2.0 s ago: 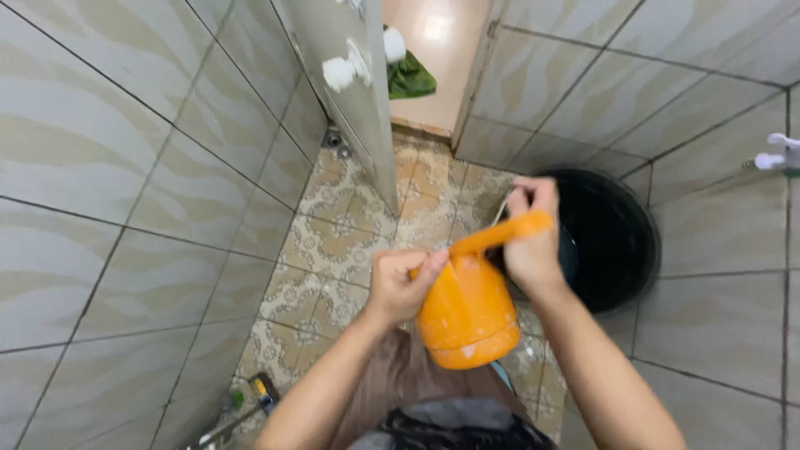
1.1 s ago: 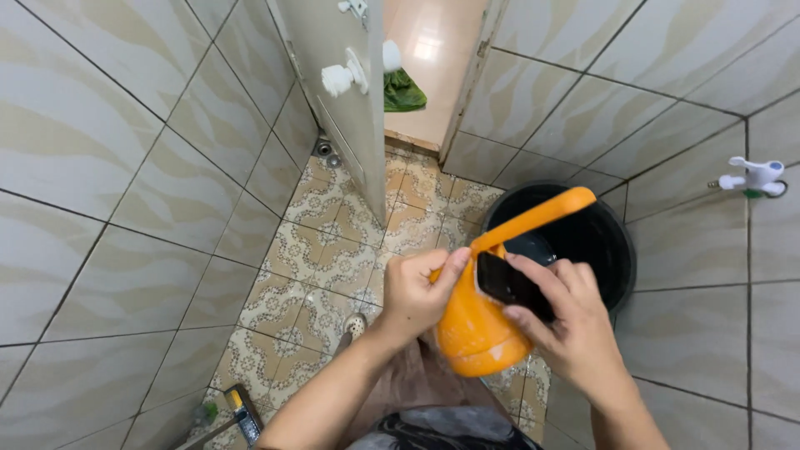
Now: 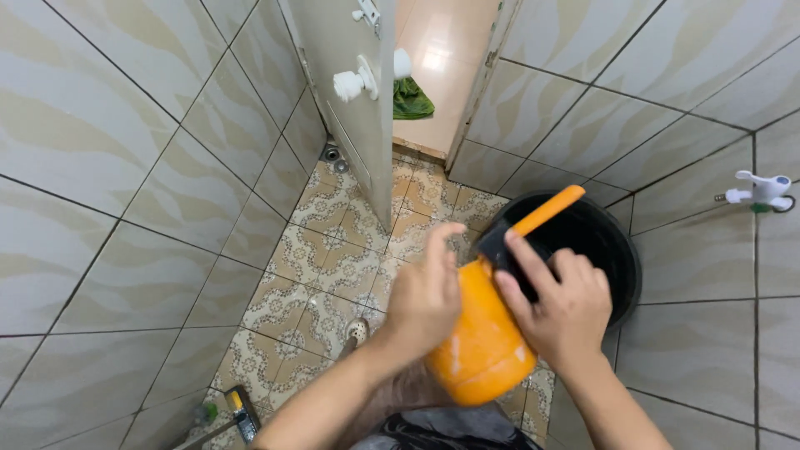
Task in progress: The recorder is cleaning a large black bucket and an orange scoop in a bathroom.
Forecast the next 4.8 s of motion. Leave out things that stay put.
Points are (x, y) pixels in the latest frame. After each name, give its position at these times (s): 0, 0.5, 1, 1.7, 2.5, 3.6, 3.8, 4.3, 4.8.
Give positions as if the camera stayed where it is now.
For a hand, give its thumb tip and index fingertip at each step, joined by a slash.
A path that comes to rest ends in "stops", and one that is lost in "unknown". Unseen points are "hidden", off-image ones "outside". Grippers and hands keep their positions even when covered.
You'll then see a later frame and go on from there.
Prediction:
orange plastic scoop: (481, 331) (460, 335) (463, 307) (433, 243) (428, 209) (461, 173) (467, 172) (494, 181) (497, 180)
dark scrub brush with white bristles: (506, 256) (491, 266) (575, 237) (582, 248) (521, 263) (474, 265) (489, 248) (494, 257) (482, 264)
left hand: (454, 256)/(459, 227) (450, 247)/(448, 234) (442, 246)/(447, 238) (460, 296)/(434, 289) (459, 272)/(446, 275) (433, 249)/(466, 283) (438, 251)/(469, 277) (432, 242)/(455, 260) (438, 248)/(466, 265)
right hand: (492, 287)/(498, 246) (475, 284)/(490, 244) (531, 251)/(567, 227) (606, 252)/(584, 210) (488, 297)/(529, 221) (476, 282)/(488, 239) (488, 264)/(509, 226) (481, 270)/(509, 234) (470, 281)/(488, 244)

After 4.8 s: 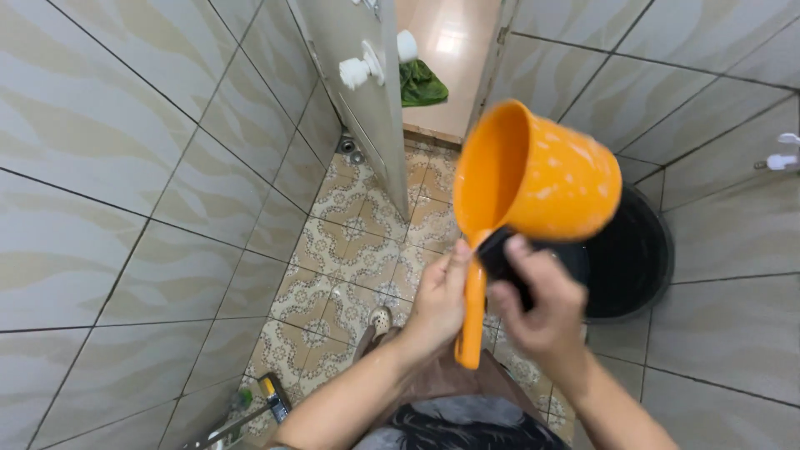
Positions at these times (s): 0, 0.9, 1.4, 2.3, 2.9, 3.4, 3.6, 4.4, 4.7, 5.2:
orange plastic scoop: (525, 177) (381, 154) (354, 149) (292, 134) (335, 147) (376, 146) (397, 154) (484, 200) (472, 202) (433, 216)
dark scrub brush with white bristles: (505, 265) (439, 271) (409, 266) (400, 279) (401, 255) (405, 265) (457, 232) hidden hidden hidden
left hand: (459, 246)/(488, 267) (386, 279)/(400, 238) (364, 261)/(376, 239) (322, 241)/(346, 232) (353, 262)/(365, 232) (381, 251)/(387, 245) (390, 270)/(403, 254) (454, 306)/(446, 291) (444, 305)/(437, 296) (431, 316)/(429, 306)
right hand: (491, 282)/(512, 244) (448, 226)/(416, 233) (416, 223)/(387, 222) (416, 244)/(386, 264) (418, 202)/(383, 205) (404, 268)/(422, 215) (478, 234)/(478, 196) (449, 263)/(449, 265) (442, 268)/(438, 260) (424, 274)/(419, 253)

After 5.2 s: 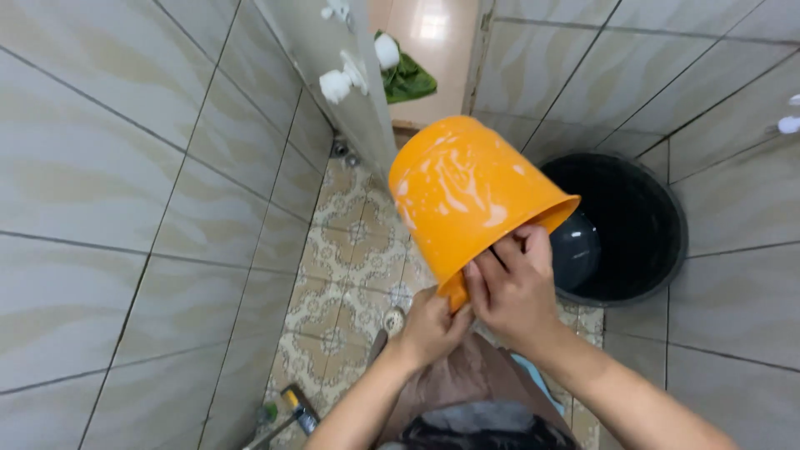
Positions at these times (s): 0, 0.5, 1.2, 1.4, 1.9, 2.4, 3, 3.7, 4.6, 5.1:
orange plastic scoop: (475, 202) (464, 201) (472, 209) (496, 217) (535, 218) (496, 218) (488, 214) (541, 212) (596, 246) (599, 239)
dark scrub brush with white bristles: hidden (455, 265) (500, 270) (499, 277) (498, 293) (496, 307) (485, 305) (583, 326) hidden hidden
left hand: (471, 305)/(469, 294) (468, 305)/(458, 311) (480, 313)/(465, 328) (480, 328)/(471, 327) (506, 331)/(499, 331) (492, 318)/(486, 322) (490, 319)/(485, 319) (517, 323)/(510, 324) (536, 339)/(533, 333) (540, 333)/(541, 323)
right hand: (472, 263)/(468, 241) (478, 299)/(469, 268) (517, 304)/(514, 271) (475, 280)/(473, 256) (512, 275)/(510, 263) (508, 311)/(504, 291) (493, 297)/(490, 281) (597, 354)/(603, 332) (590, 318)/(599, 309) (596, 315)/(608, 303)

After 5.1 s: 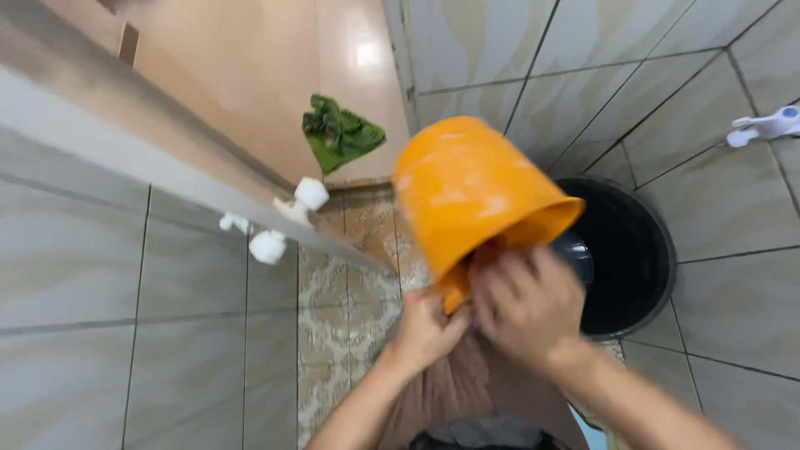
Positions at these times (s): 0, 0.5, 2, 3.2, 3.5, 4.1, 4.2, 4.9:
orange plastic scoop: (480, 198) (452, 196) (424, 205) (428, 192) (376, 221) (438, 254) (455, 232) (508, 233)
dark scrub brush with white bristles: hidden (437, 271) (424, 256) (466, 260) (420, 292) (476, 296) (478, 283) (497, 271)
left hand: (465, 304)/(464, 294) (464, 295)/(467, 291) (453, 296)/(448, 302) (461, 292)/(460, 298) (427, 287)/(426, 278) (446, 292)/(462, 295) (450, 269)/(470, 264) (497, 279)/(499, 263)
right hand: (479, 277)/(483, 262) (458, 291)/(459, 276) (440, 279)/(440, 269) (461, 270)/(469, 243) (416, 291)/(423, 272) (474, 293)/(466, 288) (478, 279)/(473, 268) (503, 251)/(488, 258)

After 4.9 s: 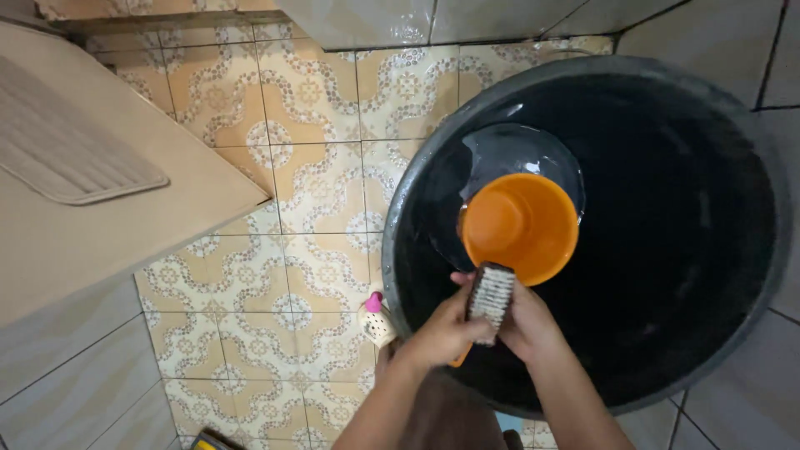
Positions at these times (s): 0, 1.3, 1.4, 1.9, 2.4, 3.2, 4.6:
orange plastic scoop: (519, 234) (550, 176) (468, 133) (334, 204) (362, 267) (326, 245) (330, 288)
dark scrub brush with white bristles: (490, 301) (392, 274) (389, 277) (326, 275) (307, 325) (210, 357) (337, 351)
left hand: (491, 326)/(492, 279) (365, 265)/(366, 232) (328, 245)/(355, 221) (305, 254)/(307, 244) (301, 309)/(298, 304) (224, 341)/(199, 345) (311, 311)/(319, 289)
right hand: (506, 269)/(476, 271) (531, 258)/(507, 232) (443, 244)/(444, 217) (404, 261)/(384, 282) (400, 290)/(389, 311) (349, 299)/(352, 300) (350, 376)/(353, 369)

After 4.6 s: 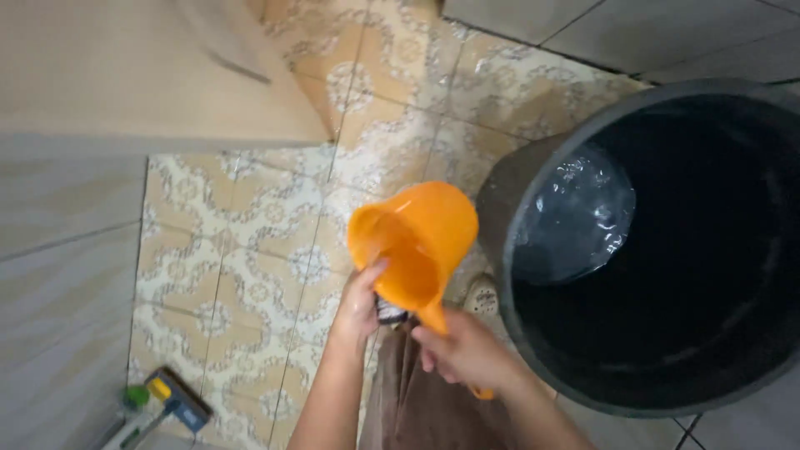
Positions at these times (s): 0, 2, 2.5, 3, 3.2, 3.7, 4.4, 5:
orange plastic scoop: (412, 244) (568, 259) (630, 368) outside outside outside outside outside
dark scrub brush with white bristles: (391, 309) (375, 301) (399, 301) (423, 301) stops
large black bucket: (656, 247) (656, 247) (656, 247) (763, 301) (780, 309) (795, 283) outside outside
left hand: (384, 261)/(390, 243) (375, 288)/(365, 272) (418, 307)/(407, 266) (556, 384)/(566, 358) (577, 382)/(573, 362) (646, 342)/(668, 333) (744, 373)/outside (636, 374)/(649, 363)
right hand: (417, 333)/(412, 328) (571, 319)/(563, 315) unknown

